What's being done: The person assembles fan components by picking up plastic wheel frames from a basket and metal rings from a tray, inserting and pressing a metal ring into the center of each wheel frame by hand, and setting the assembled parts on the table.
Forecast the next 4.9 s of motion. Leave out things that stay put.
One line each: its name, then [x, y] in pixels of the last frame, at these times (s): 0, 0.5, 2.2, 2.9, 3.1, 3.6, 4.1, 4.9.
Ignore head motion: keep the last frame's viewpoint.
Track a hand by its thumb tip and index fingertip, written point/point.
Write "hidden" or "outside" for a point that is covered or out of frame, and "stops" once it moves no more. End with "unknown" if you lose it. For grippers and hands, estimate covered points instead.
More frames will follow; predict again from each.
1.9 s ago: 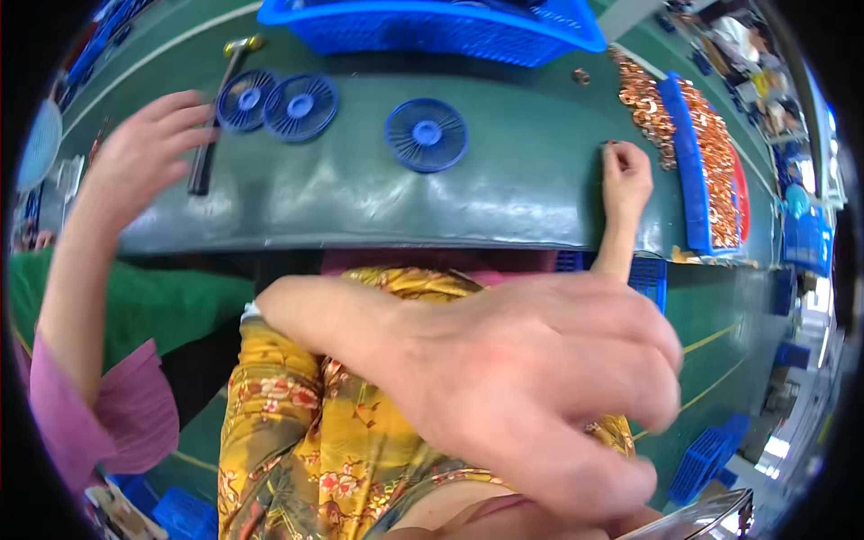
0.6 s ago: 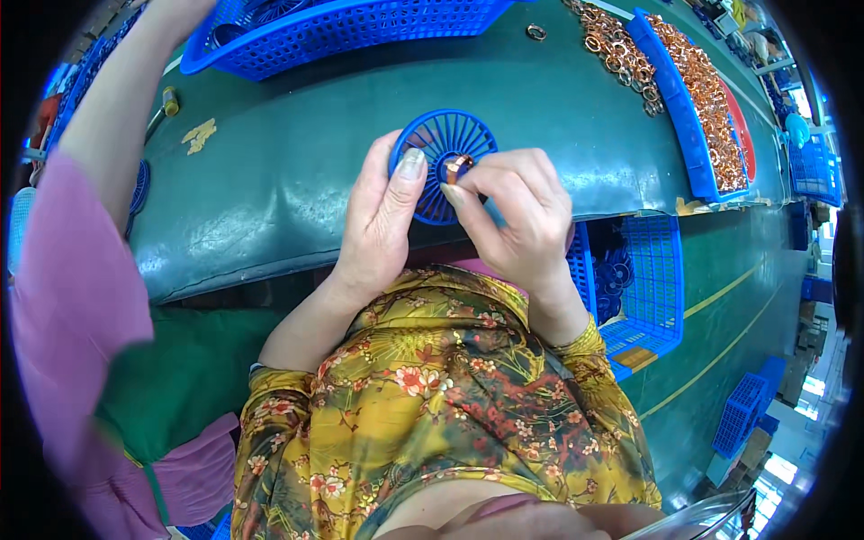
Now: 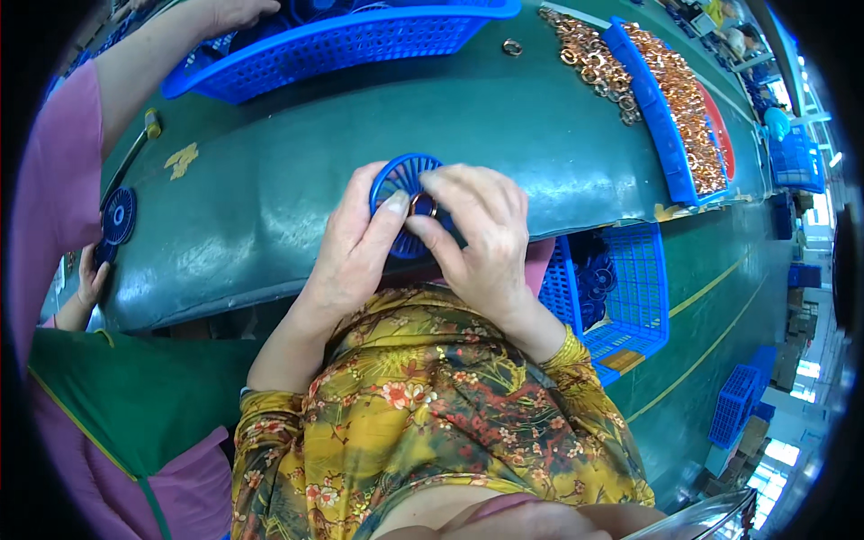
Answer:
blue plastic wheel frame: [412, 205] [382, 220] [193, 185] stops
blue plastic wheel frame: hidden hidden [351, 218] [403, 219] [398, 215] [400, 221] [413, 248] [221, 182]
copper metal ring: [423, 208] [388, 225] hidden hidden hidden hidden hidden hidden
copper metal ring: [512, 47] [512, 47] [496, 159] [420, 220] [412, 214] [411, 223] [427, 255] hidden
left hand: [399, 197]/[401, 169] [380, 230]/[364, 179] [362, 261]/[348, 190] [360, 197]/[389, 174] [374, 201]/[388, 173] [375, 210]/[390, 182] [403, 251]/[399, 201] [239, 199]/[220, 169]
right hand: [419, 219]/[430, 183] [443, 209]/[417, 177] [486, 178]/[498, 169] [404, 235]/[428, 232] [405, 224]/[422, 223] [399, 235]/[413, 203] [427, 243]/[406, 200] [604, 105]/[622, 102]

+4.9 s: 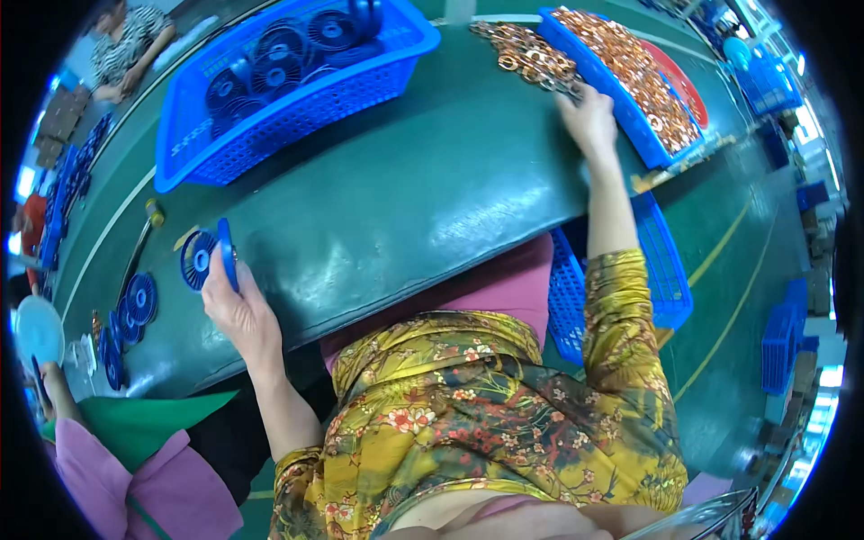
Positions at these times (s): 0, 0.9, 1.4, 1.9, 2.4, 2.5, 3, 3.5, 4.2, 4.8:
blue plastic wheel frame: hidden hidden [338, 238] [369, 239] [373, 243] [373, 242] [398, 273] [239, 240] [220, 255] [220, 255]
copper metal ring: hidden [550, 114] [536, 114] [442, 217] [388, 240] [386, 241] [405, 276] hidden hidden hidden
left hand: [246, 266]/[225, 243] [260, 121]/[246, 101] [324, 252]/[317, 211] [328, 232]/[354, 226] [363, 249]/[360, 227] [367, 253]/[357, 231] [385, 273]/[385, 242] [252, 252]/[234, 226] [275, 71]/[266, 40] [289, 160]/[274, 118]
right hand: [560, 99]/[578, 90] [552, 102]/[566, 111] [538, 122]/[542, 123] [444, 235]/[453, 225] [391, 254]/[398, 249] [390, 255]/[397, 249] [402, 290]/[390, 255] [513, 78]/[532, 80] [499, 88]/[511, 91] [496, 92]/[503, 89]

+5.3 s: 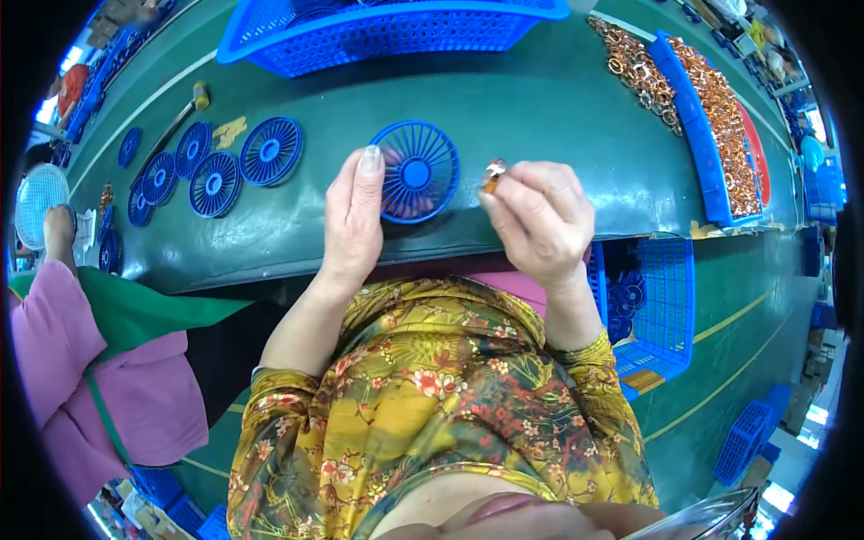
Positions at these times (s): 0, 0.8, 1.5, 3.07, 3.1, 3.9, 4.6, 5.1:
blue plastic wheel frame: [413, 171] [444, 195] [444, 230] [290, 148] stops
blue plastic wheel frame: hidden hidden hidden outside outside [449, 169] [456, 218] [466, 207]
copper metal ring: [493, 175] [460, 197] [464, 237] hidden hidden hidden hidden hidden
copper metal ring: hidden hidden hidden [613, 93] [606, 93] [464, 172] [475, 200] [482, 220]
left hand: [371, 153]/[397, 161] [439, 186]/[433, 157] [454, 233]/[444, 183] outside outside [439, 180]/[428, 144] [460, 212]/[456, 168] [470, 216]/[453, 163]
right hand: [487, 193]/[498, 182] [452, 218]/[465, 199] [495, 239]/[492, 200] [608, 100]/[607, 97] [603, 106]/[601, 101] [462, 187]/[474, 184] [470, 234]/[470, 195] [483, 204]/[484, 153]

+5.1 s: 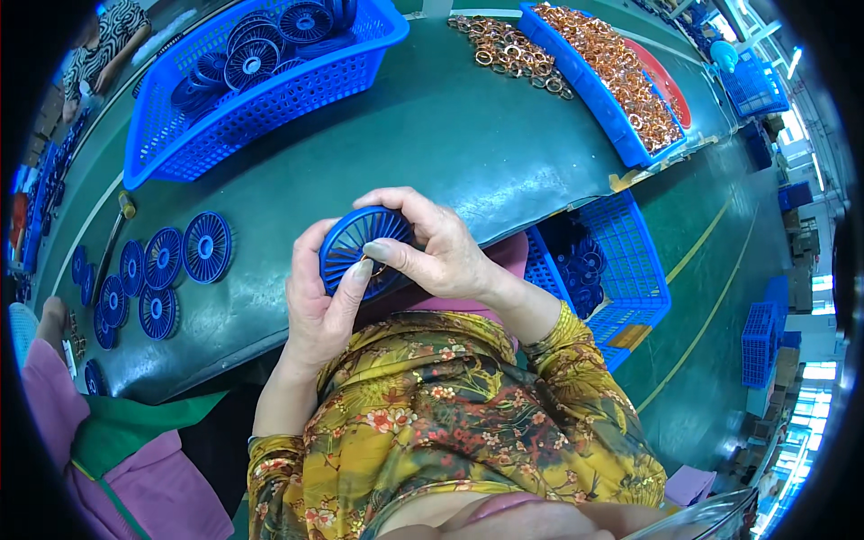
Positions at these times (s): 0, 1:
blue plastic wheel frame: [369, 252] [210, 240]
left hand: [363, 264]/[335, 221] [223, 139]/[210, 113]
right hand: [372, 248]/[359, 201] [502, 71]/[515, 79]

